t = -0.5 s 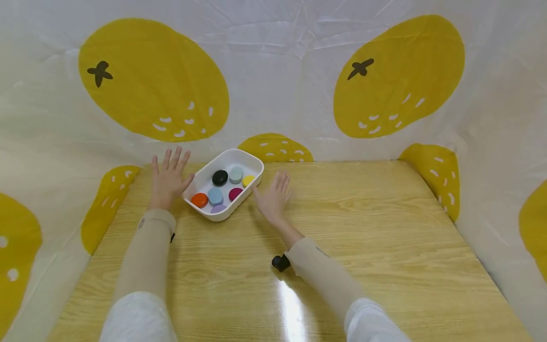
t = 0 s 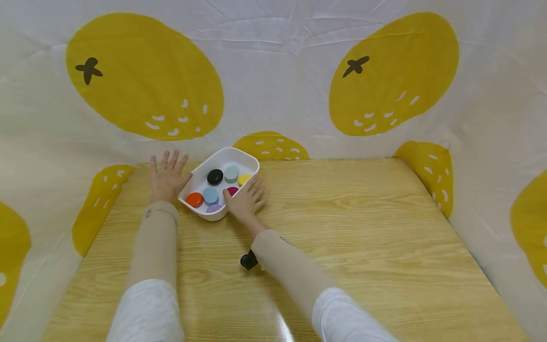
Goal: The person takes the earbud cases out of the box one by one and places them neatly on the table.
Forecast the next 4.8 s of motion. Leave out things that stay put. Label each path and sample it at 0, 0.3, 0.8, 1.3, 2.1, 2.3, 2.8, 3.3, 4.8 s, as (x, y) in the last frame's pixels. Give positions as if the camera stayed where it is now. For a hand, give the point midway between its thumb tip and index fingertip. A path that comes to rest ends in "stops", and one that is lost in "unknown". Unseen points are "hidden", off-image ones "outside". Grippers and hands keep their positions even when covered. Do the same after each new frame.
white plastic box: (219, 184) (219, 184) (216, 188) (218, 193) (223, 207) (225, 213) (231, 228) (232, 238) (233, 242)
pale green earbud case: (232, 174) (232, 174) (229, 176) (226, 179) (225, 194) (227, 198) (231, 210) (233, 219) (232, 223)
yellow earbud case: (244, 180) (244, 180) (243, 181) (242, 184) (243, 193) (245, 197) (250, 208) (252, 217) hidden
magenta earbud case: (232, 192) (232, 192) (232, 195) (234, 199) (241, 212) (243, 216) (250, 229) (252, 239) (253, 243)
light blue earbud case: (210, 195) (210, 195) (211, 201) (213, 206) (222, 224) (225, 230) (231, 245) (233, 256) (233, 261)
black earbud case: (215, 177) (215, 177) (211, 182) (211, 187) (210, 204) (212, 210) (217, 223) (218, 233) (218, 237)
lavender earbud case: (214, 208) (214, 208) (217, 213) (223, 218) (238, 235) (241, 241) (249, 258) (251, 270) (253, 275)
left hand: (185, 165) (190, 165) (192, 174) (190, 181) (190, 203) (191, 210) (196, 226) (197, 237) unknown
right hand: (239, 181) (240, 185) (241, 187) (243, 190) (248, 199) (251, 203) (258, 216) unknown

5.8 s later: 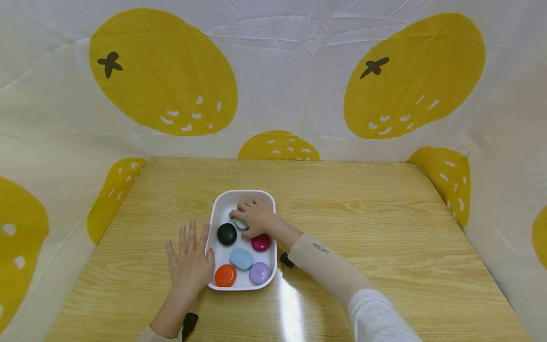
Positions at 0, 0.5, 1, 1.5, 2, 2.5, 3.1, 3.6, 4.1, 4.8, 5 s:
pale green earbud case: (242, 221) (243, 220) (256, 202) (289, 196) (294, 204) stops
right hand: (233, 229) (235, 226) (247, 206) (280, 198) (287, 206) (282, 200) (247, 221) (249, 224) (251, 225) (249, 224) (248, 220)

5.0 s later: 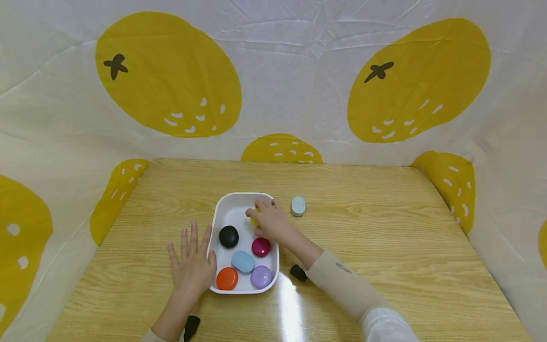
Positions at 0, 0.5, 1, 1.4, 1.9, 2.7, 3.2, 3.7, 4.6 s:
yellow earbud case: (257, 219) (290, 199) (315, 203) (317, 207) stops
right hand: (250, 223) (281, 202) (308, 204) (310, 209) (309, 209) (263, 224) (249, 247) (250, 256) (250, 250)

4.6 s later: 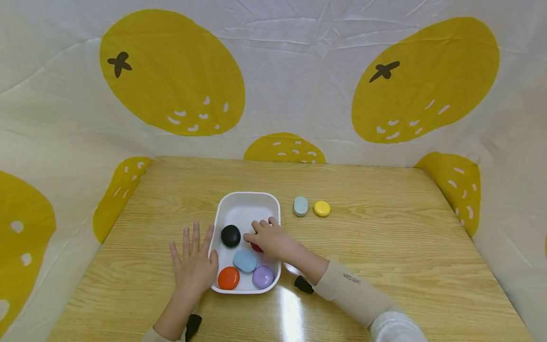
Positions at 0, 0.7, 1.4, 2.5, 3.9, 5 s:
magenta earbud case: (258, 245) (302, 205) (341, 206) stops
light blue earbud case: (244, 261) (244, 261) (244, 261) (244, 261) (244, 263) (264, 232)
right hand: (252, 249) (296, 207) (336, 207) (332, 204) (239, 269) (257, 237)

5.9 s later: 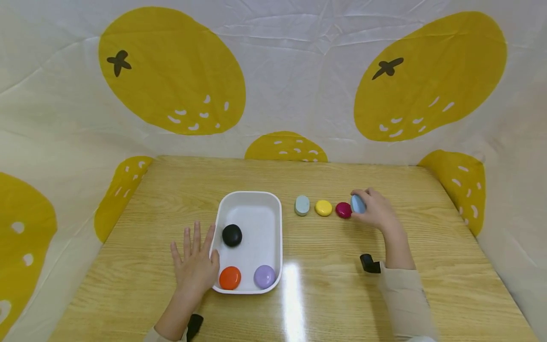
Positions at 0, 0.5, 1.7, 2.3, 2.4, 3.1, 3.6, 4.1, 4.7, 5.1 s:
black earbud case: (232, 236) (232, 236) (232, 236) (232, 236) (232, 236) (231, 236) (231, 236) (233, 239) (254, 220) (284, 213)
right hand: (352, 204) (360, 210) (329, 200) (257, 219) (249, 222) (230, 238) (225, 241) (226, 243) (248, 224) (278, 217)

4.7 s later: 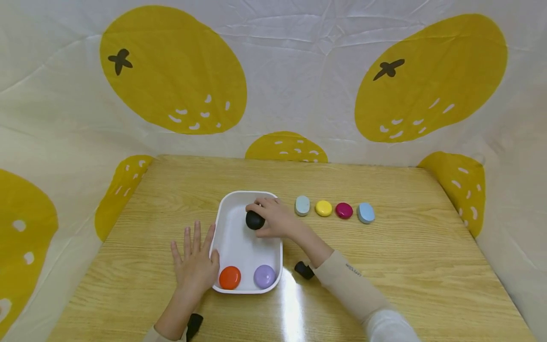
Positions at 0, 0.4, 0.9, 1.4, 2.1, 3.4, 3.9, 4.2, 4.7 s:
black earbud case: (255, 219) (284, 213) (304, 222) (305, 231) stops
lavender earbud case: (265, 277) (265, 277) (265, 277) (265, 277) (265, 277) (265, 277) (263, 276) (261, 271) (261, 259)
right hand: (249, 224) (279, 217) (299, 225) (301, 235) (302, 235) (251, 272) (253, 280) (253, 275) (254, 264)

